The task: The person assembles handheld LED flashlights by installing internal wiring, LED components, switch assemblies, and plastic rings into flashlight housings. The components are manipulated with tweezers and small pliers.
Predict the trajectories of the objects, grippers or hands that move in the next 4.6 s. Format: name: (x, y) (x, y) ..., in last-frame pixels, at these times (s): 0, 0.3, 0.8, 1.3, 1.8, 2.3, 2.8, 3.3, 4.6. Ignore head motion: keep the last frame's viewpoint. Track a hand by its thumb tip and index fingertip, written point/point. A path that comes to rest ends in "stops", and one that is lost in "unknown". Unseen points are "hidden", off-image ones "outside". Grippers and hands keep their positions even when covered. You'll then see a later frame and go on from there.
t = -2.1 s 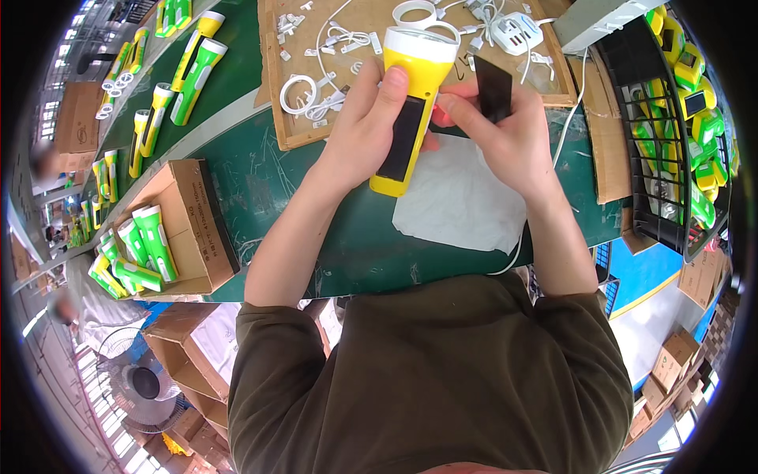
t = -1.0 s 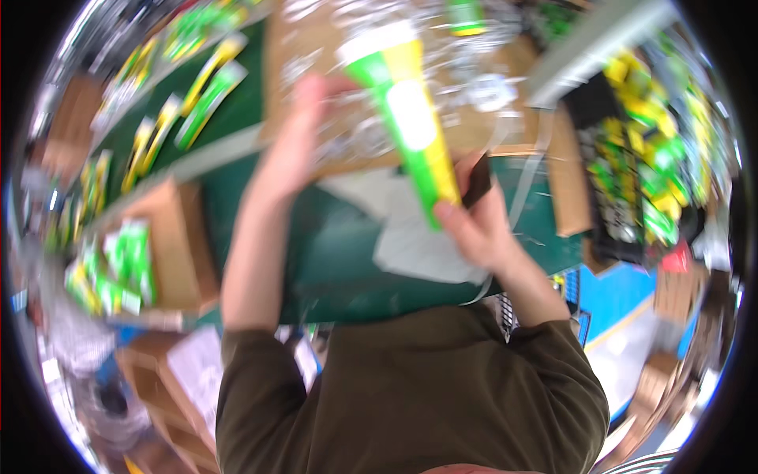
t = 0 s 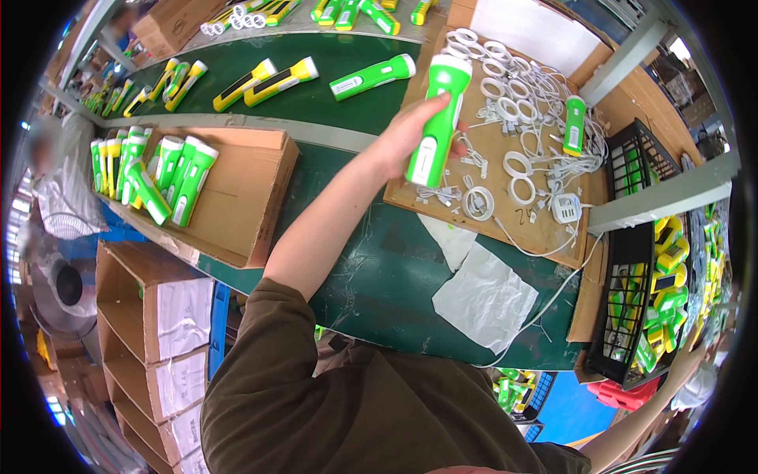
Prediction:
green and yellow flashlight: (438, 121) (481, 162) (501, 184) (507, 191) (501, 195) (493, 180) (512, 203) (531, 218) (521, 192)
flat black card tool: (628, 328) (645, 340) (497, 219) (498, 220) (475, 271) (509, 230) (536, 239) (541, 235) (521, 233)
white USB charging cable: (539, 254) (539, 254) (539, 254) (539, 254) (539, 254) (560, 246) (564, 237) (568, 238) (549, 242)
left hand: (442, 92)/(458, 112) (479, 133)/(487, 160) (498, 164)/(495, 162) (506, 173)/(494, 173) (490, 149)/(499, 178) (480, 143)/(489, 170) (481, 143)/(512, 189) (494, 175)/(505, 201) (500, 146)/(513, 163)
right hand: (695, 330)/(704, 333) (634, 337)/(640, 326) (500, 230)/(510, 222) (497, 227)/(507, 223) (458, 270)/(471, 258) (498, 232)/(511, 226) (514, 222)/(524, 225) (516, 221)/(526, 228) (483, 237)/(507, 237)

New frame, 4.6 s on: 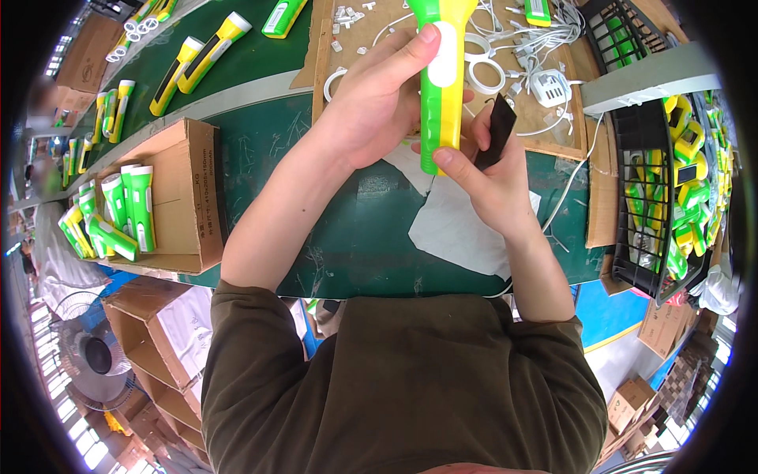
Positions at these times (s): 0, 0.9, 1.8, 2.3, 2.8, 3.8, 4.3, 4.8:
green and yellow flashlight: (442, 73) (451, 74) (510, 359) hidden hidden hidden hidden hidden
green and yellow flashlight: (288, 9) (283, 5) (317, 5) (406, 48) (401, 70) (425, 97) (436, 105) (440, 99)
flat black card tool: (495, 132) (508, 137) (551, 346) (544, 332) (537, 319) (474, 164) (526, 127) (484, 128)
left hand: (419, 25)/(455, 44) (286, 24)/(266, 24) outside (390, 21)/(415, 35) (388, 29)/(423, 58) (415, 52)/(440, 73) (414, 54)/(470, 82) (412, 36)/(467, 67)
right hand: (443, 150)/(478, 141) (468, 166)/(489, 149) (533, 382)/(546, 357) (539, 308)/(536, 309) (527, 334)/(527, 335) (437, 177)/(463, 143) (486, 123)/(511, 106) (468, 124)/(485, 111)

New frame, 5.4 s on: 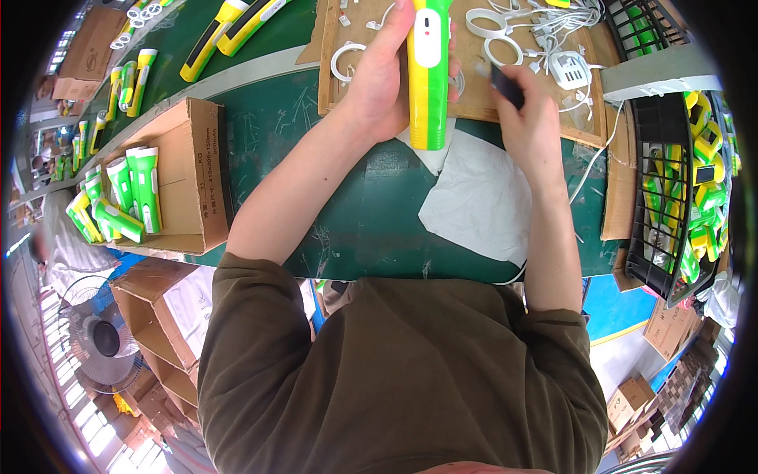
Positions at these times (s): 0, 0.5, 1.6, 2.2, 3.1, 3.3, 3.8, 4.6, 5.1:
green and yellow flashlight: (429, 65) (459, 94) (559, 61) (707, 131) hidden hidden hidden hidden hidden
green and yellow flashlight: (251, 19) (251, 19) hidden outside (409, 60) (416, 70) (434, 68) (442, 85) (418, 65)
flat black card tool: (507, 85) (548, 120) (620, 165) (593, 141) (550, 110) (534, 115) (468, 115) (486, 100) (492, 109)
white USB charging cable: (568, 108) (574, 101) hidden (550, 131) (550, 131) (550, 131) (550, 131) (550, 131) (565, 120)
left hand: outside/(451, 28) (475, 58)/(474, 59) outside (270, 14)/(247, 6) (388, 6)/(437, 39) (397, 13)/(435, 51) (448, 33)/(435, 22) (442, 36)/(457, 55) (412, 9)/(442, 37)
right hand: (492, 85)/(500, 75) (499, 94)/(502, 91) (591, 152)/(590, 157) (706, 141)/(698, 154) (527, 100)/(555, 91) (510, 107)/(545, 93) (467, 124)/(472, 110) (429, 125)/(483, 75) (492, 110)/(498, 99)

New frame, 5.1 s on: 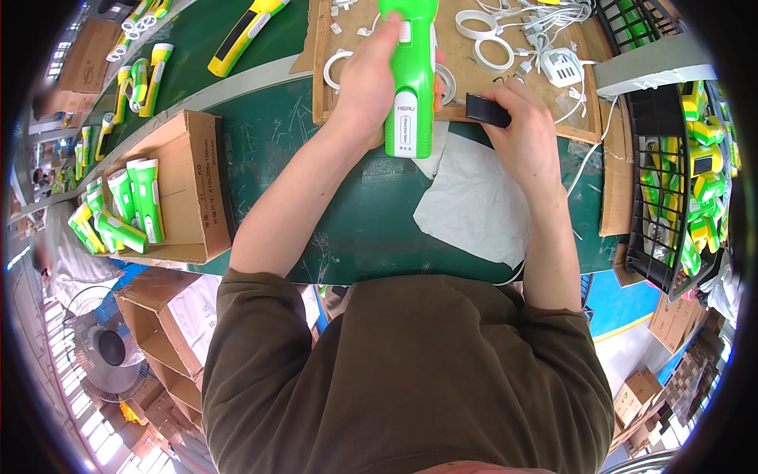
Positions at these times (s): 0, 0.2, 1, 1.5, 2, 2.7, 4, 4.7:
green and yellow flashlight: (410, 71) (415, 80) (447, 106) (442, 101) (409, 75) (443, 75) hidden hidden
green and yellow flashlight: (245, 33) (245, 33) (245, 33) (245, 33) (245, 33) (254, 32) (353, 24) (411, 74)
flat black card tool: (487, 110) (517, 110) (517, 118) (521, 114) (542, 105) (505, 130) hidden (488, 133)
white USB charging cable: (559, 118) (563, 113) (559, 110) (558, 107) (565, 107) (554, 140) stops
left hand: (402, 15)/(434, 41) (385, 12)/(444, 44) (421, 44)/(469, 73) (461, 66)/(456, 53) (406, 16)/(441, 44) (320, 12)/outside (360, 1)/(405, 17) (410, 36)/(436, 58)
right hand: (486, 112)/(492, 100) (484, 108)/(497, 95) (473, 107)/(488, 109) (482, 104)/(487, 108) (515, 90)/(522, 88) (443, 146)/(484, 135) unknown

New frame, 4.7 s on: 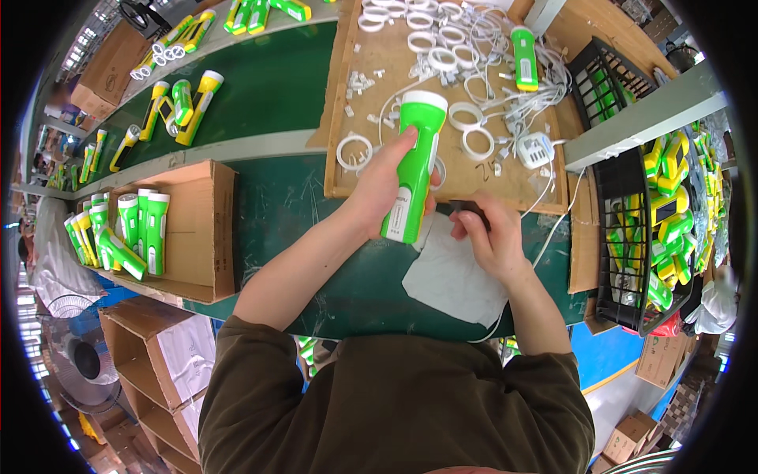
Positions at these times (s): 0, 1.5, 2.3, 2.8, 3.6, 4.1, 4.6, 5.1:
green and yellow flashlight: (413, 167) (419, 165) (432, 189) (448, 193) (442, 192) (436, 194) (439, 193) (438, 202)
flat black card tool: (469, 211) (475, 214) (497, 210) (502, 201) (499, 195) (518, 206) (496, 210) (494, 207)
white USB charging cable: (529, 209) (542, 196) (519, 185) (540, 192) (539, 190) (546, 196) stops
left hand: (412, 127)/(430, 146) (420, 125)/(436, 149) (416, 138)/(453, 174) (455, 178)/(448, 167) (449, 171)/(439, 161) (438, 159)/(450, 167) (451, 172)/(445, 162) (446, 173)/(448, 174)
right hand: (459, 216)/(464, 203) (468, 219)/(476, 203) (461, 209)/(468, 204) (479, 199)/(488, 202) (480, 195)/(485, 193) (480, 205)/(484, 191) (480, 208)/(489, 195) (476, 207)/(485, 201)

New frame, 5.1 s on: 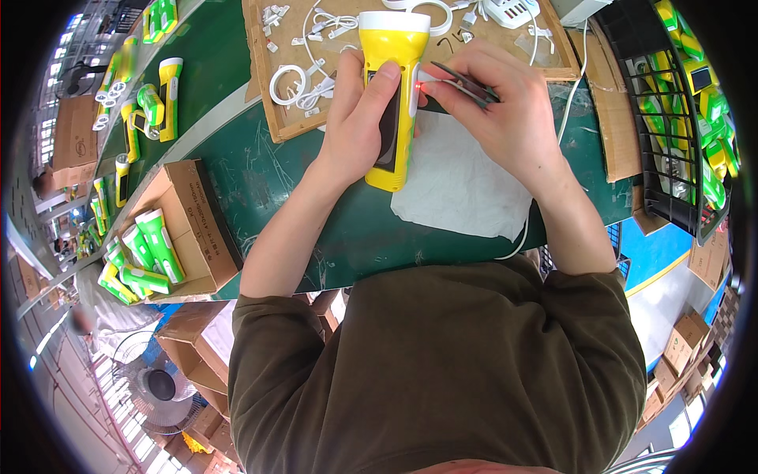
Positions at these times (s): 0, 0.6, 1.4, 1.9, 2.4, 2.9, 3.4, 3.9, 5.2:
green and yellow flashlight: (391, 101) (368, 71) hidden hidden hidden hidden hidden hidden hidden
green and yellow flashlight: (150, 104) (150, 104) (143, 103) (112, 76) (254, 46) (318, 81) (349, 73) (340, 84) (211, 409)
flat black card tool: (465, 84) (507, 85) (681, 51) hidden hidden (450, 92) (438, 108) (448, 111) (457, 57)
white USB charging cable: (533, 57) (498, 55) (472, 71) (472, 71) (472, 71) (472, 71) (472, 71) (472, 71) hidden
left hand: (385, 63)/(397, 65) (333, 34)/(336, 25) (175, 84)/(155, 88) (127, 70)/(138, 55) (263, 9)/(314, 4) (314, 30)/(356, 43) (349, 28)/(368, 36) (343, 34)/(366, 47) (205, 412)/(204, 402)
right hand: (439, 90)/(450, 79) (481, 67)/(477, 56) unknown

